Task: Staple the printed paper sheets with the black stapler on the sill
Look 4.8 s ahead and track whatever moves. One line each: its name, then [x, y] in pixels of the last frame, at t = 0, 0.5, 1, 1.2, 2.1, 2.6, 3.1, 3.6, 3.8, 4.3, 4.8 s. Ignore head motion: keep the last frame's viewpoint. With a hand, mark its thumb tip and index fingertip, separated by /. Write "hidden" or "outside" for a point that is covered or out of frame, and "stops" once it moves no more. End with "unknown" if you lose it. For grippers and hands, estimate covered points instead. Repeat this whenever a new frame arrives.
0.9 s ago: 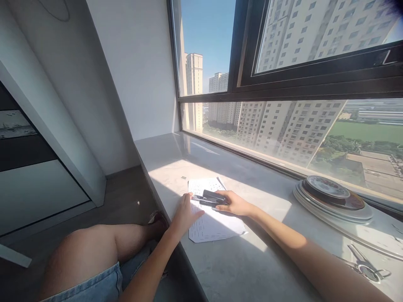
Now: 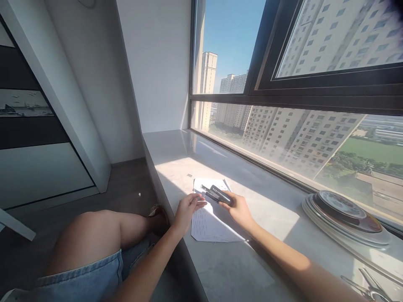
black stapler: [217, 195] [216, 199] [219, 202] [219, 202] [219, 202] [218, 197] [220, 196] [222, 197] [223, 197] [225, 196] [227, 197]
left hand: [202, 195]/[202, 197] [213, 207]/[209, 206] [206, 200]/[206, 213] [211, 206]/[206, 223] [186, 184]/[192, 185] [186, 181]/[189, 181] [191, 181]/[191, 184] [197, 188]/[200, 191] [198, 190]/[203, 192] [204, 194]/[206, 196] [205, 196]/[206, 196]
right hand: [220, 202]/[215, 194] [214, 214]/[208, 210] [233, 189]/[231, 190] [237, 192]/[236, 195] [228, 193]/[227, 196] [219, 198]/[218, 198] stops

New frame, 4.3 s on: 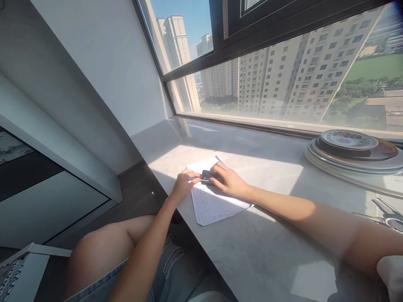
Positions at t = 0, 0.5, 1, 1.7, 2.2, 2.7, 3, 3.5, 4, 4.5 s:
black stapler: [210, 178] [211, 177] [211, 177] [205, 178] [173, 207] [130, 232] [130, 232] [130, 232] [130, 232] [215, 165]
printed paper sheets: [215, 193] [215, 193] [215, 193] [215, 193] [215, 193] [231, 186] [201, 201] [222, 197] [215, 200] [211, 192]
left hand: [199, 178]/[202, 179] [201, 180]/[202, 180] [199, 186]/[198, 172] [193, 181]/[193, 172] [173, 190]/[177, 184] [172, 192]/[177, 187] [151, 188]/[154, 188] [163, 190]/[166, 191] [202, 201]/[201, 189] [198, 198]/[198, 188]
right hand: [213, 178]/[213, 178] [213, 178]/[213, 178] [211, 178]/[212, 177] [210, 180]/[213, 177] [230, 169]/[235, 168] [205, 164]/[205, 158] [177, 178]/[177, 173] [192, 173]/[193, 166] [205, 163]/[207, 167] [243, 162]/[240, 159]

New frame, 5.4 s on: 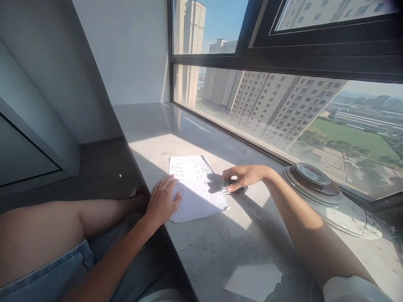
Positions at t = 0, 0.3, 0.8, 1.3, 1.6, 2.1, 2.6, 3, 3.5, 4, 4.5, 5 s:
black stapler: [234, 186] [230, 187] [225, 188] [229, 188] [225, 187] [196, 172] [196, 178] [196, 178] [194, 177] [186, 180] [191, 179] [190, 179]
left hand: [178, 191]/[179, 181] [178, 191]/[179, 182] [178, 191]/[179, 182] [177, 192]/[179, 182] [177, 192]/[180, 182] [177, 193]/[175, 176] [177, 193]/[175, 179] [176, 192]/[175, 177] [172, 189]/[168, 172] [168, 181]/[169, 178] [179, 183]/[180, 194] [185, 190]/[184, 205]
right hand: [226, 192]/[228, 188] [206, 167]/[215, 179] [210, 173]/[214, 182] [210, 169]/[214, 178] [235, 196]/[231, 190] [194, 174]/[202, 173] [204, 174]/[194, 176] [206, 177]/[197, 176] [196, 182]/[188, 174] [198, 184]/[182, 179] [190, 181]/[187, 172] [193, 190]/[185, 191]

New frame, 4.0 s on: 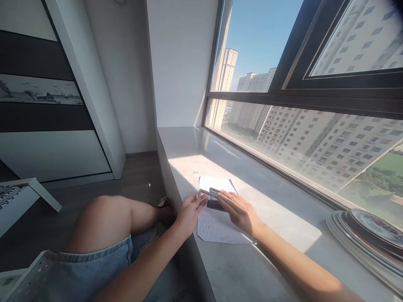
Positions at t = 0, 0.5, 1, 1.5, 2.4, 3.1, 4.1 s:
silver staple strip: [196, 173] [196, 173] [196, 173] [196, 172] [195, 180] [206, 188] [206, 188]
dark staple strip: hidden hidden [219, 206] [243, 189] [246, 182] stops
left hand: [202, 197]/[202, 194] [214, 201]/[212, 212] [221, 208]/[217, 222] [193, 174]/[196, 172] [192, 181]/[196, 182] [205, 189]/[209, 191] [206, 190]/[209, 191]
right hand: [229, 206]/[216, 198] [222, 201]/[220, 192] [228, 210]/[221, 209] [246, 189]/[247, 194] [221, 201]/[223, 197] [221, 203]/[226, 204] [221, 203]/[227, 204]

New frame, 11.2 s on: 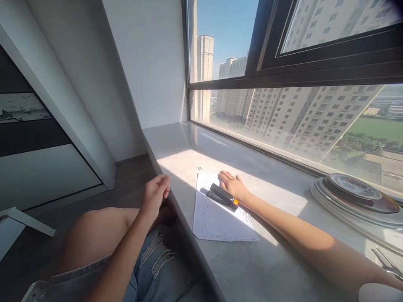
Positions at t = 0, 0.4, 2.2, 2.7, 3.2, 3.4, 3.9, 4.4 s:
left hand: [170, 173]/[169, 181] [187, 177]/[189, 181] unknown
right hand: [223, 182]/[218, 176] [225, 190]/[218, 188] [225, 189]/[230, 200] [225, 193]/[222, 193] [222, 197]/[220, 189] [223, 194]/[220, 187] [221, 193]/[219, 182] [229, 184]/[222, 183]

